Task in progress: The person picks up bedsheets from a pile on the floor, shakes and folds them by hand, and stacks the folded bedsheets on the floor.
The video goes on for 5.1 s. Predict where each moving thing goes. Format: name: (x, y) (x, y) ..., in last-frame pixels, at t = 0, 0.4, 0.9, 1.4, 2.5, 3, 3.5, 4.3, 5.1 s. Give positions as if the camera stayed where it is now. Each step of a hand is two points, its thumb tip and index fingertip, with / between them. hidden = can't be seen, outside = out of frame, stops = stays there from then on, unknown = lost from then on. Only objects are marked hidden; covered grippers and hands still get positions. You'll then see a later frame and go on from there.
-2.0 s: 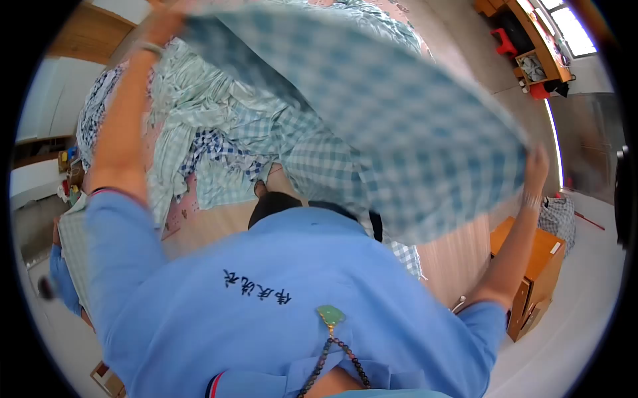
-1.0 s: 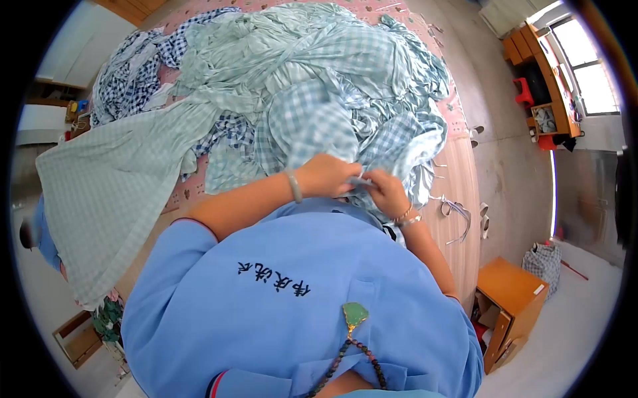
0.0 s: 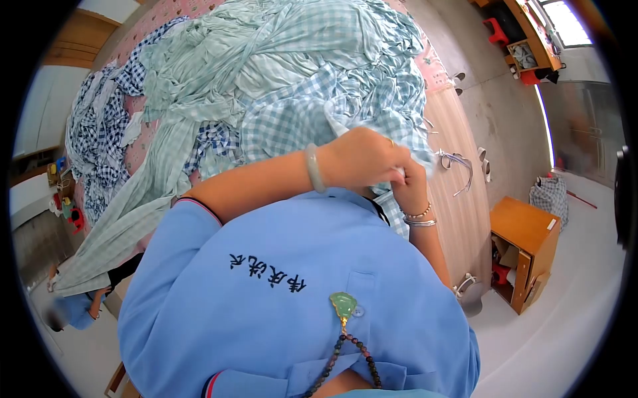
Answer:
blue and white checked bedsheet: (319, 129) (332, 129) (421, 208) (379, 168) (365, 178) (341, 135) (349, 150) (255, 119) (308, 113)
left hand: (395, 176)/(393, 163) (398, 177)/(401, 169) (368, 152)/(375, 153) (340, 191)/(335, 180) (246, 135)/(254, 135) (325, 104)/(334, 101) (339, 136)/(356, 131) (217, 156)/(213, 149) (177, 123)/(174, 125)
right hand: (389, 172)/(388, 153) (424, 202)/(417, 190) (563, 338)/(564, 326) (399, 225)/(393, 217) (520, 273)/(520, 259) (377, 139)/(374, 120) (381, 133)/(366, 114) (215, 73)/(218, 67) (528, 75)/(527, 68)

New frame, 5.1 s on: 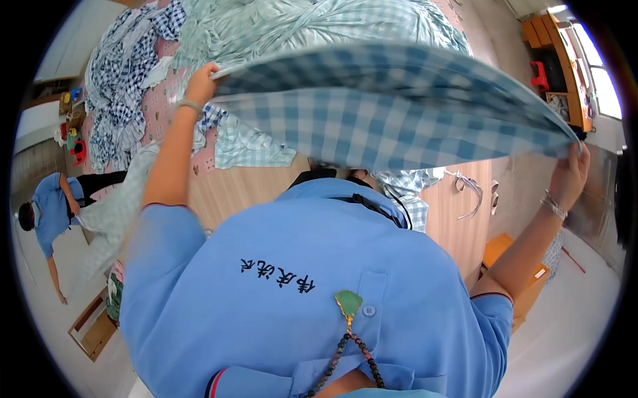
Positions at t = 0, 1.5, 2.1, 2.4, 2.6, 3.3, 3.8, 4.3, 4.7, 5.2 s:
blue and white checked bedsheet: (384, 109) (581, 307) (398, 171) (312, 110) (346, 82) (416, 68) (423, 44) (423, 42) (405, 52) hidden
right hand: (575, 146)/(576, 139) outside (256, 109)/(256, 94) (344, 88)/(348, 73) (404, 142)/(404, 130) (415, 139)/(415, 138) (426, 94)/(426, 91) (449, 133)/(448, 131) (445, 118)/(445, 120) unknown

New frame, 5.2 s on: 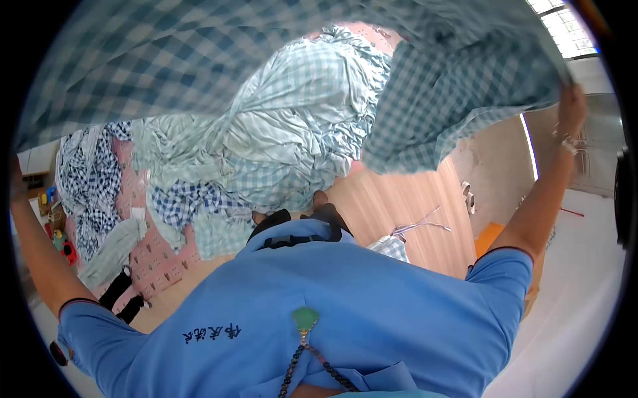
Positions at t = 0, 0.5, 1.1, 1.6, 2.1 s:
blue and white checked bedsheet: (399, 40) (208, 112) (227, 81) (236, 89) (234, 79)
right hand: (559, 82)/(560, 78) (345, 145)/(343, 146) (284, 56)/(284, 56) (274, 58)/(275, 57) (269, 84)/(263, 82)

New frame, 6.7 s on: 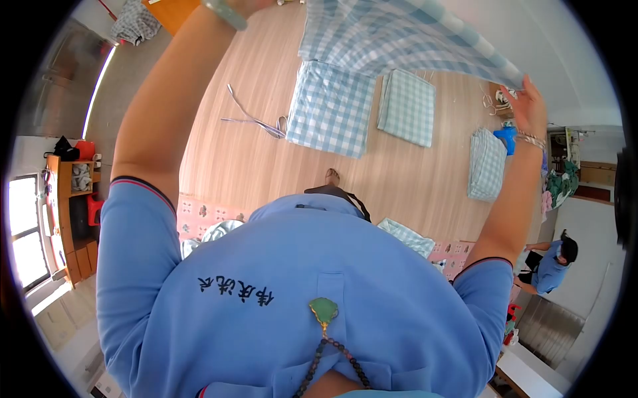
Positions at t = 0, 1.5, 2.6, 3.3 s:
blue and white checked bedsheet: (389, 35) (338, 58) hidden hidden
left hand: outside (308, 47)/(306, 49) (345, 323)/(346, 318) (289, 285)/(288, 279)
right hand: (524, 79)/(517, 74) (404, 70)/(403, 70) (212, 289)/(214, 284) (226, 305)/(225, 303)

